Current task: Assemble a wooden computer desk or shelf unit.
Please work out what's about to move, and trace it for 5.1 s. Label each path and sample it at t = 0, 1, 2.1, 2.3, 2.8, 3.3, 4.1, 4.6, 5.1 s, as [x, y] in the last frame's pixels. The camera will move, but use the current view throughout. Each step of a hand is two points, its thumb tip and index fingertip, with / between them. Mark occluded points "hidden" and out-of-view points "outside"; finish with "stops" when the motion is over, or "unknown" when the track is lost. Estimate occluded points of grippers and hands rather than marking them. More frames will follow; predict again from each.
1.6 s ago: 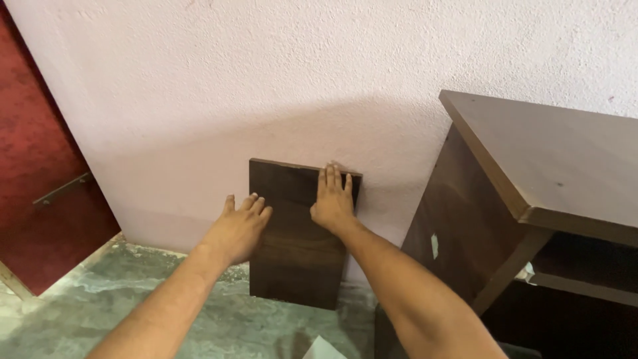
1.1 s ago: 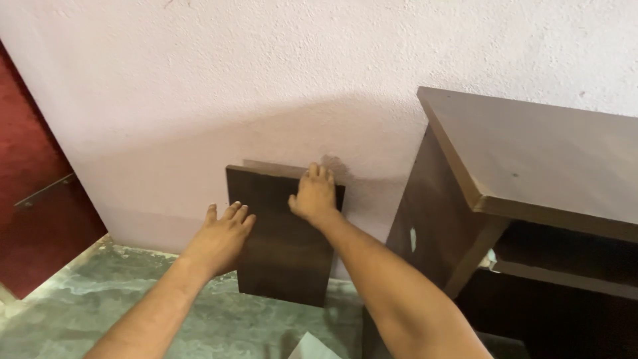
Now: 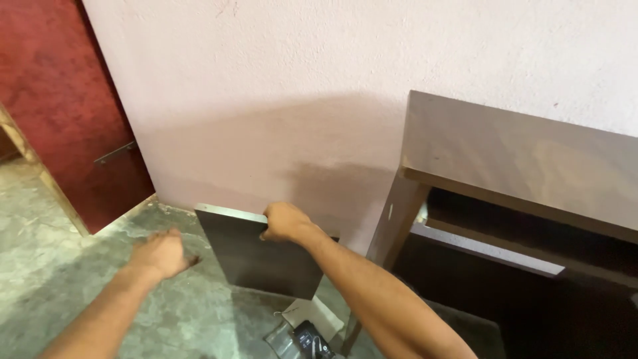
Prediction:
long dark wooden shelf board: [267, 255] outside outside outside outside outside outside outside outside
left hand: [199, 259]/[173, 233] [187, 344]/[169, 344] outside outside outside outside outside outside outside
right hand: [264, 240]/[268, 227] outside/[277, 274] outside outside outside outside outside outside outside

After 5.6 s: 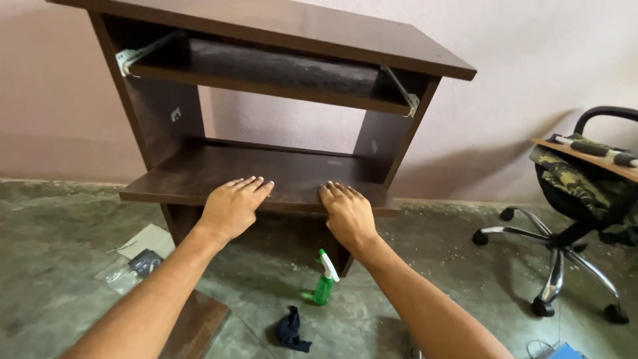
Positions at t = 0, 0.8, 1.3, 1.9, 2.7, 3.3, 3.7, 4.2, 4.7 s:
long dark wooden shelf board: [267, 177] [276, 150] [277, 154] [274, 166] [270, 173] [263, 180] [269, 180] [277, 177] [275, 175]
left hand: [251, 199]/[268, 183] [262, 166]/[277, 154] [263, 171]/[278, 159] [260, 192]/[277, 179] [262, 202]/[276, 188] [267, 227]/[272, 198] [271, 226]/[279, 202] [273, 240]/[286, 206] [273, 241]/[287, 206]
right hand: [334, 209]/[324, 186] [328, 175]/[319, 159] [328, 179]/[318, 161] [323, 197]/[316, 182] [323, 214]/[314, 191] [341, 222]/[348, 212] [344, 225]/[377, 228] [337, 230]/[376, 221] [340, 228]/[376, 215]

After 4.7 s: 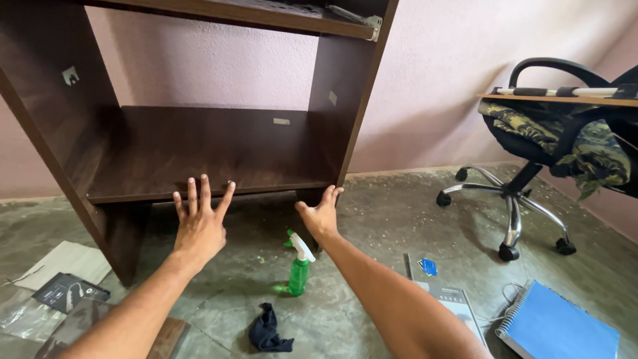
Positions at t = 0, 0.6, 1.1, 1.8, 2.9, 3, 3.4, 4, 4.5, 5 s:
long dark wooden shelf board: [211, 150] [213, 150] [220, 147] [222, 144] [220, 141] stops
small dark wooden panel: [95, 329] [95, 329] [95, 329] [95, 329] [95, 329] [95, 329] [95, 329] [95, 329] outside outside
left hand: [220, 228]/[231, 183] [218, 225]/[231, 183] [159, 233]/[115, 192] [138, 231]/[70, 193] [184, 225]/[142, 186] [185, 231]/[151, 189] [157, 282]/[147, 236] outside/[23, 348] [48, 335]/[31, 355] [25, 316]/[19, 338]
right hand: [298, 203]/[336, 184] [301, 198]/[334, 178] [259, 200]/[288, 178] [219, 205]/[251, 183] [266, 197]/[293, 178] [265, 201]/[286, 183] [225, 254]/[221, 250] [146, 322]/[144, 319] [122, 338]/[124, 322] [87, 338]/[113, 313]

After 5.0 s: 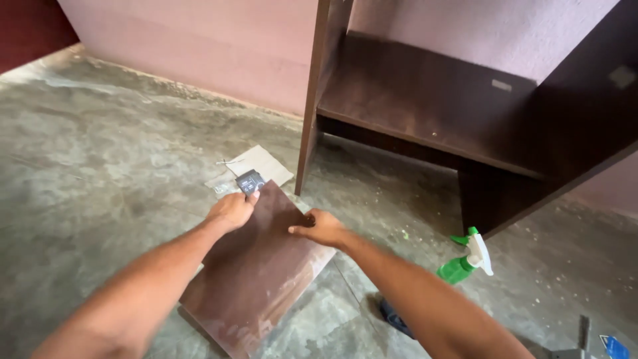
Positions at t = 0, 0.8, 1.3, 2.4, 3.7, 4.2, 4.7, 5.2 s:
small dark wooden panel: [257, 267] [394, 263] [409, 236] [389, 223] [396, 216] [391, 211] [389, 222] [415, 223]
black cloth: [395, 319] [395, 319] [395, 319] [395, 319] [361, 244] [341, 276] [379, 271] [379, 271]
left hand: [256, 191]/[244, 204] [357, 124]/[335, 135] [354, 156]/[342, 154] [333, 167]/[321, 170] [368, 171]/[345, 176] [370, 172]/[347, 175] [366, 172]/[354, 164] [407, 146]/[398, 140]
right hand: [290, 231]/[305, 220] [414, 220]/[408, 195] [411, 216]/[422, 200] [408, 282]/[418, 256] [361, 243]/[375, 245] [341, 276]/[342, 268] [410, 212]/[438, 190] [432, 210]/[428, 181]

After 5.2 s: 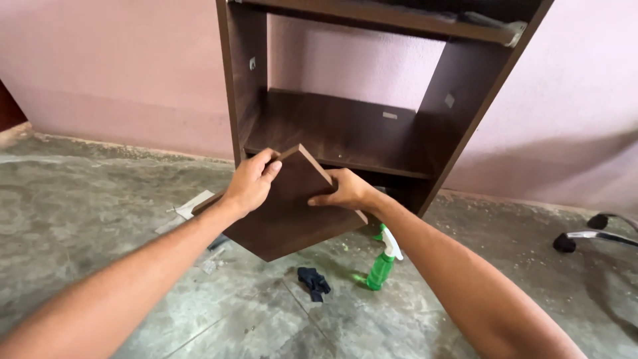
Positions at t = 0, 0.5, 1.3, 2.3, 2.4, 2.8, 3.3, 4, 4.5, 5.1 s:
small dark wooden panel: [284, 207] [292, 133] [363, 120] [377, 127] [380, 128] [378, 129] [379, 127] [386, 135] stops
left hand: [280, 161]/[278, 159] [219, 64]/[259, 79] [339, 117]/[327, 106] [363, 131]/[357, 124] [372, 136]/[359, 129] [358, 147]/[347, 134] [367, 147]/[356, 131] [353, 187]/[355, 174] [303, 249]/[306, 238] [308, 279]/[310, 278]
right hand: [312, 204]/[312, 187] [306, 124]/[311, 106] [388, 131]/[374, 110] [400, 153]/[402, 134] [400, 153]/[402, 134] [399, 153]/[400, 138] [402, 163]/[399, 141] [386, 181]/[383, 162] [329, 239]/[320, 231] [323, 269]/[320, 266]

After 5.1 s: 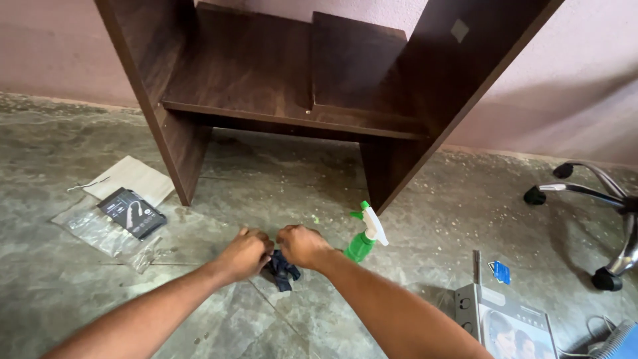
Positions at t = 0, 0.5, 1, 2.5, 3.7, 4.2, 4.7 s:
black cloth: [280, 269] [266, 236] [356, 250] outside [498, 321] [414, 350] [312, 316]
gray headset box: [506, 327] [506, 327] [506, 327] [506, 327] [437, 294] [311, 300] [227, 286]
left hand: [267, 258]/[269, 256] [262, 229]/[258, 219] [346, 235]/[334, 240] [485, 345]/[469, 350] [440, 305]/[419, 312] [286, 283]/[271, 285] [185, 288]/[185, 281]
right hand: [284, 246]/[280, 241] [278, 225]/[281, 223] [377, 208]/[374, 215] outside [494, 301]/[486, 296] [388, 339]/[389, 333] [291, 300]/[295, 294]

